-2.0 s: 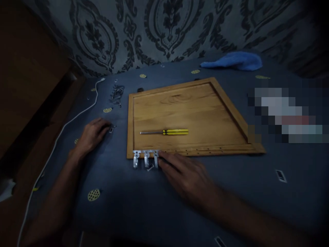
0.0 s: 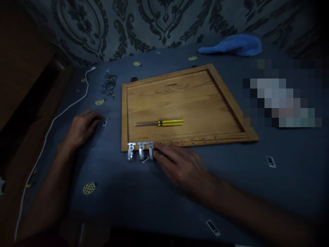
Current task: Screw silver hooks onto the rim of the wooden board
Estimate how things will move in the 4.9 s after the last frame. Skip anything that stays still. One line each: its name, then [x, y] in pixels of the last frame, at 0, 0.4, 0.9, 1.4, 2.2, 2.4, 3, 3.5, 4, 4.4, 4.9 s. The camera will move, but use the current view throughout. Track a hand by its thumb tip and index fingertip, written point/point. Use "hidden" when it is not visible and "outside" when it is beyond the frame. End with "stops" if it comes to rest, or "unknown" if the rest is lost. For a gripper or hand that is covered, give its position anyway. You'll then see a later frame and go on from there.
small screw: hidden hidden hidden hidden hidden hidden [123, 126] [129, 133] [133, 128] hidden hidden
left hand: [99, 120]/[102, 120] [99, 119]/[101, 121] [98, 116]/[99, 115] [113, 125]/[115, 127] [115, 124]/[119, 125] [114, 124]/[117, 125] [120, 127]/[123, 127] [127, 132]/[129, 134] [128, 131]/[131, 135] [138, 132]/[140, 136] [139, 131]/[143, 135]

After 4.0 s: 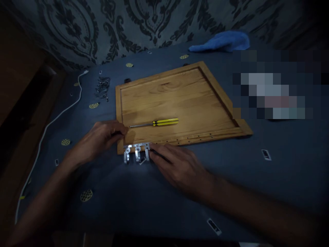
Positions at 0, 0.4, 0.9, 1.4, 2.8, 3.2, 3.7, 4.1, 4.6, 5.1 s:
small screw: [127, 130] hidden hidden hidden [148, 144] [148, 144] [149, 144] [147, 144] hidden hidden
left hand: [123, 134]/[127, 137] [133, 134]/[135, 138] [134, 133]/[138, 137] [134, 133]/[138, 136] [147, 143]/[150, 144] [148, 144]/[151, 145] [151, 145]/[151, 146] [146, 148]/[148, 139] [151, 162]/[148, 132] [149, 161]/[144, 129]

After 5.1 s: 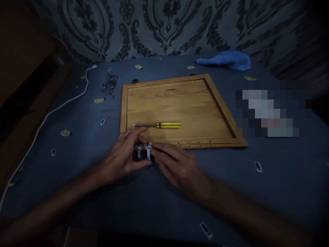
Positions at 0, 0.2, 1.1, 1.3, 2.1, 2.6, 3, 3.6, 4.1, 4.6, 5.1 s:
yellow and black screwdriver: [159, 126] [159, 126] [159, 126] [160, 125] [163, 125] [180, 125] [174, 126] [176, 125] [174, 129] [161, 129] [141, 133]
left hand: [150, 161]/[150, 129] [150, 160]/[150, 129] [150, 160]/[149, 129] [149, 160]/[148, 130] [150, 160]/[148, 130] [149, 160]/[148, 131] [150, 160]/[149, 130] [149, 159]/[148, 131] [149, 159]/[148, 131] [149, 158]/[148, 131] [150, 157]/[143, 150]
right hand: [158, 156]/[149, 150] [160, 150]/[147, 140] [172, 137]/[161, 130] [175, 129]/[168, 120] [173, 130]/[172, 128] [186, 116]/[186, 120] [164, 122]/[164, 126] [171, 123]/[169, 124] [168, 127]/[165, 128] [148, 135]/[153, 137] [134, 145]/[152, 140]

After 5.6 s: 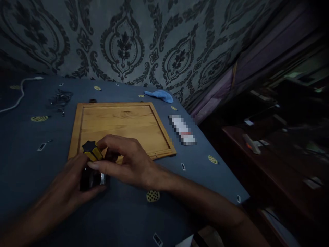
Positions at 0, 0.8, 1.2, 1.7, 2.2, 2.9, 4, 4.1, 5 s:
yellow and black screwdriver: [94, 155] [103, 142] [101, 145] [100, 148] [105, 145] [98, 152] [118, 173] [120, 174] [123, 195]
left hand: [103, 178]/[97, 169] [103, 182]/[102, 151] [103, 182]/[103, 153] [103, 181]/[103, 153] [103, 183]/[102, 152] [104, 182]/[102, 154] [104, 181]/[102, 153] [104, 181]/[102, 153] [106, 181]/[106, 165]
right hand: [81, 170]/[101, 162] [88, 153]/[108, 154] [85, 156]/[108, 156] [81, 162]/[100, 153] [83, 161]/[101, 154] [89, 159]/[108, 160] [126, 171]/[106, 171] [127, 172]/[108, 171] [118, 192]/[109, 190]

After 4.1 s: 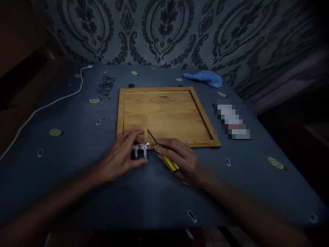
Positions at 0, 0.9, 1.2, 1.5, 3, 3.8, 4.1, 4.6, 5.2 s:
yellow and black screwdriver: [162, 154] [167, 172] [167, 171] [179, 157] [164, 133] [152, 130] [147, 127] [145, 127] [146, 130]
left hand: [145, 158]/[145, 134] [148, 157]/[147, 145] [149, 158]/[148, 147] stops
right hand: [168, 154]/[152, 149] [160, 168]/[154, 164] [161, 167]/[155, 163] [169, 155]/[164, 149] [152, 133]/[157, 138] [139, 138]/[146, 137] [136, 139]/[144, 132] [138, 137]/[139, 129] [138, 139]/[141, 131]

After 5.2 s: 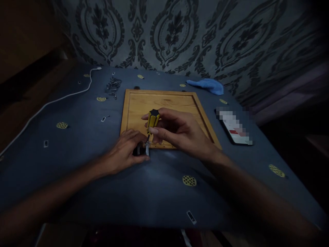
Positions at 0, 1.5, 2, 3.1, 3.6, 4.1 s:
yellow and black screwdriver: [152, 123] [158, 123] [157, 125] [160, 123] [159, 126] [158, 127]
right hand: [144, 130]/[147, 125] [150, 129]/[154, 126] [151, 130]/[151, 124] [149, 129]/[158, 125] [147, 136]/[160, 127] [151, 134]/[152, 124]

